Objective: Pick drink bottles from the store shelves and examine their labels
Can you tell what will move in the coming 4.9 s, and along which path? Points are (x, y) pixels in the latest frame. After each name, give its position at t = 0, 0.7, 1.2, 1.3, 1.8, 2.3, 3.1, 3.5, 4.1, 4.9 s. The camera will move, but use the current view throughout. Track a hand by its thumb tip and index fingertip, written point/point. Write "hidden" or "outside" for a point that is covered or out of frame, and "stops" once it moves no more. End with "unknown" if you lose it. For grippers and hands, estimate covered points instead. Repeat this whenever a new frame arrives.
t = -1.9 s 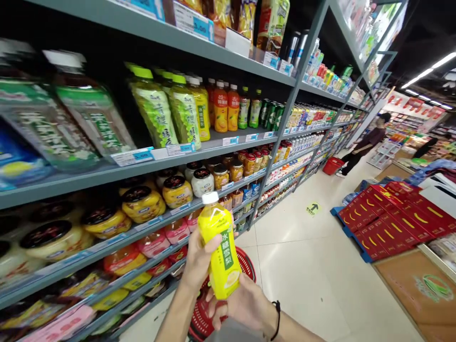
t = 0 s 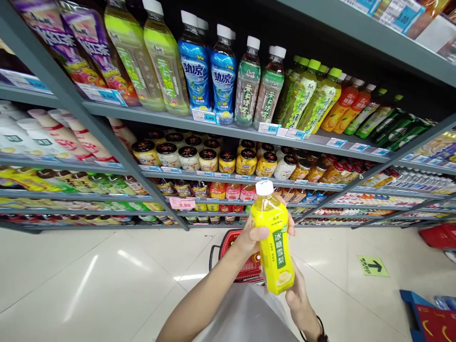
left hand: (271, 235)/(285, 204) (283, 248)/(287, 209) (293, 228)/(278, 208) (293, 229)/(278, 209) (286, 214)/(275, 206) (285, 216)/(275, 207) (289, 227)/(277, 212) (265, 212)/(269, 200) (251, 203)/(264, 204) (260, 227)/(269, 206)

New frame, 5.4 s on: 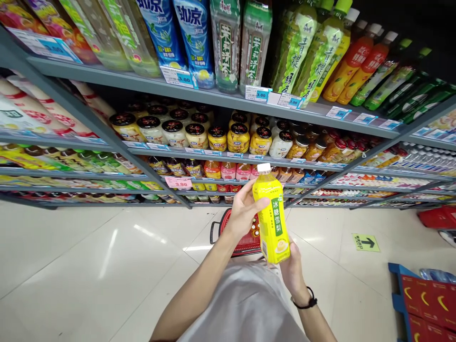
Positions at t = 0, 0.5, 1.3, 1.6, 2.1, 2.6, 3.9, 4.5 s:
yellow pear drink bottle with white cap: (271, 216) (307, 224) (356, 234) (359, 232) (358, 228) (361, 233) (362, 230) (353, 229)
left hand: (271, 201)/(265, 180) (308, 198)/(296, 184) (362, 206)/(341, 194) (366, 204)/(345, 195) (376, 208)/(353, 194) (400, 225)/(383, 210) (358, 194)/(361, 192) (317, 185)/(344, 187)
right hand: (289, 242)/(270, 235) (322, 256)/(300, 243) (374, 265)/(341, 255) (377, 262)/(346, 251) (359, 258)/(344, 239) (341, 259)/(344, 235) (373, 255)/(350, 238) (348, 252)/(380, 240)

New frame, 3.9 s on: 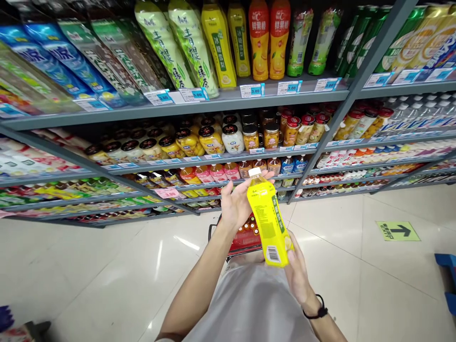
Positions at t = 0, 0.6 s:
yellow pear drink bottle with white cap: (268, 219) (252, 218)
left hand: (232, 178)/(267, 174) (196, 176)/(242, 172)
right hand: (287, 248)/(278, 229) (271, 246)/(286, 229)

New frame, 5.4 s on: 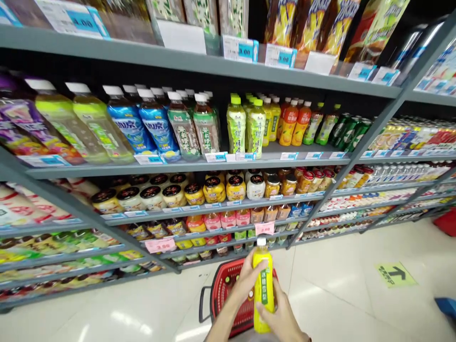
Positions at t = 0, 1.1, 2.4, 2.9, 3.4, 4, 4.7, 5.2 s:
yellow pear drink bottle with white cap: (263, 287) (292, 257) (185, 311) (158, 332) outside outside (166, 321) (162, 320)
left hand: (266, 255)/(262, 244) (301, 250)/(290, 236) (162, 327)/(187, 271) outside/(140, 299) outside/(118, 321) outside/(126, 292) outside/(137, 285) outside/(127, 286)

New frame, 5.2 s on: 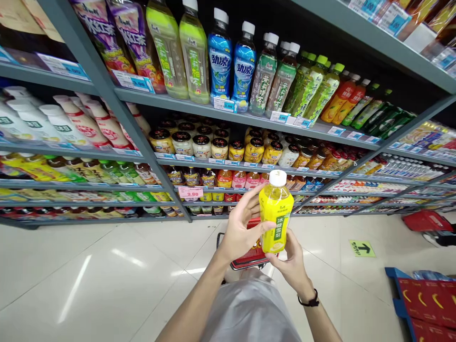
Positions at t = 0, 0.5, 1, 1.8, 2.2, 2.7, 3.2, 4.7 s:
yellow pear drink bottle with white cap: (275, 215) (273, 215) (273, 220) (261, 225) (260, 230) (261, 227) (268, 233) (285, 243)
left hand: (277, 225)/(266, 186) (282, 220)/(266, 193) (275, 215)/(264, 189) (245, 216)/(266, 196) (241, 226)/(266, 196) (245, 229)/(255, 196) (259, 232)/(255, 192) (284, 247)/(277, 209)
right hand: (265, 253)/(275, 226) (272, 255)/(278, 233) (283, 261)/(269, 238) (257, 272)/(275, 247) (254, 273)/(274, 249) (259, 275)/(270, 246) (280, 282)/(262, 266) (293, 260)/(263, 276)

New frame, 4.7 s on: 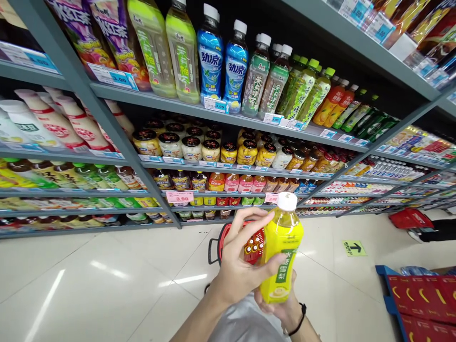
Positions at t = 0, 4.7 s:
green tea bottle with lime cap: (315, 97) (357, 96)
right hand: (288, 268)/(257, 287) (327, 103)/(333, 104)

